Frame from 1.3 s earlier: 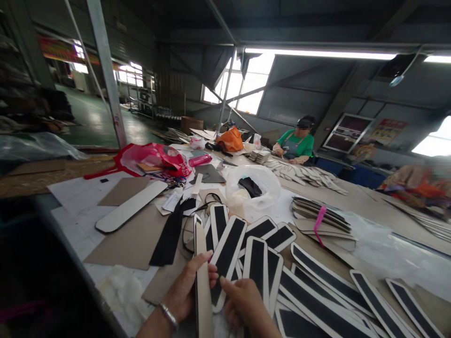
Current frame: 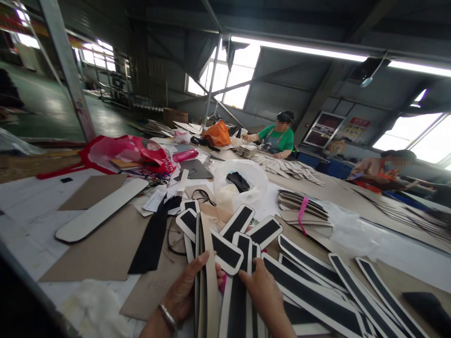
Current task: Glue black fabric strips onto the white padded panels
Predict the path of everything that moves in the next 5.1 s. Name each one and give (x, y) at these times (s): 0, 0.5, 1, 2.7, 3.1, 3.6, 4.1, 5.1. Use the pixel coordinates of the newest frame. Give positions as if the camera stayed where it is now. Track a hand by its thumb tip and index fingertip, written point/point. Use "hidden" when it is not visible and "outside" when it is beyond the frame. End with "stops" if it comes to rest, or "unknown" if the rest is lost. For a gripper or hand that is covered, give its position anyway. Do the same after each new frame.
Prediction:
stack of white padded panels: (206, 282) (186, 272) (189, 265) (196, 269) (215, 273) (225, 287) (226, 318) (210, 310)
left hand: (211, 253)/(216, 257) (179, 246)/(198, 243) (188, 246)/(199, 247) (202, 249)/(205, 250) (218, 253)/(215, 246) (229, 270)/(221, 258) (219, 286)/(224, 280) (214, 294)/(223, 294)
right hand: (245, 270)/(254, 262) (243, 246)/(240, 245) (214, 243)/(218, 237) (218, 254)/(219, 261) (224, 269)/(239, 265) (233, 289)/(249, 269) (260, 285)/(259, 290) (234, 297)/(241, 293)

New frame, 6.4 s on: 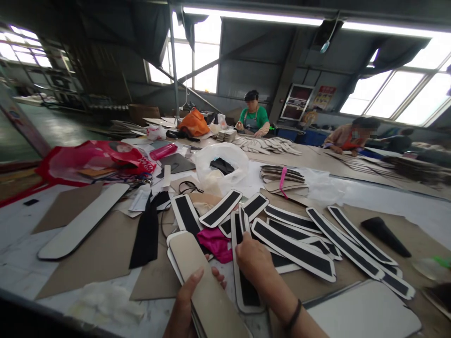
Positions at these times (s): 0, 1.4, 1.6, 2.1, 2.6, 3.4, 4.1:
stack of white padded panels: (203, 289) (201, 283) (199, 270) (205, 272) (201, 273) (209, 279) (209, 275)
white panel with black strip: (293, 249) (293, 249) (293, 249) (289, 247) (290, 240) (286, 255) (287, 248)
left hand: (208, 268)/(206, 257) (207, 264)/(207, 257) (206, 259)/(212, 255) (204, 261)/(214, 259) (202, 262)/(209, 259) (204, 259)/(216, 262) (204, 259)/(218, 261)
right hand: (245, 246)/(246, 239) (234, 253)/(228, 241) (215, 275)/(211, 266) (280, 257)/(273, 239) (291, 236)/(284, 238) (273, 244)/(275, 239) (273, 234)/(271, 230)

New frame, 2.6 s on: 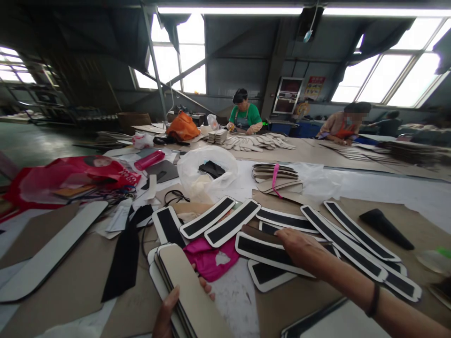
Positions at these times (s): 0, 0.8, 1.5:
stack of white padded panels: (185, 296) (191, 304) (192, 298)
white panel with black strip: (282, 247) (279, 264) (277, 260)
right hand: (284, 241)/(276, 244) (266, 251)/(268, 245) (262, 242)/(261, 238)

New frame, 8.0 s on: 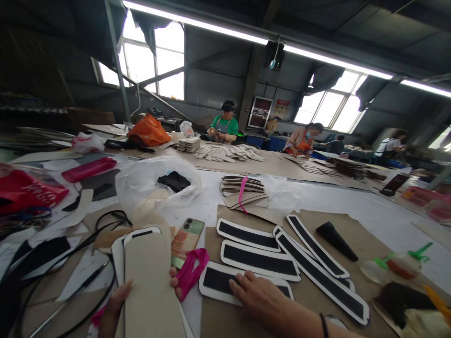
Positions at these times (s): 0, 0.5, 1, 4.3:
white panel with black strip: (243, 286) (255, 246) (257, 258) hidden
right hand: (240, 309)/(232, 285) (255, 242)/(251, 242) (247, 258)/(253, 246) (302, 249)/(295, 231)

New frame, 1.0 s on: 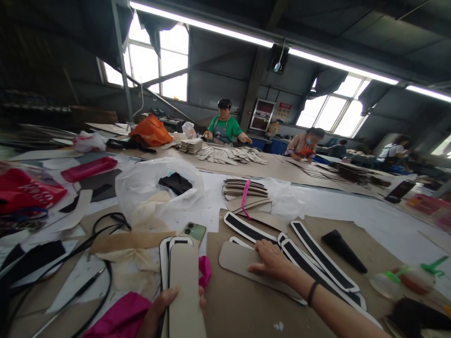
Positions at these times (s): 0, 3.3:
left hand: (184, 285)/(200, 292) (177, 281)/(192, 281)
right hand: (250, 268)/(256, 256) (308, 260)/(300, 241)

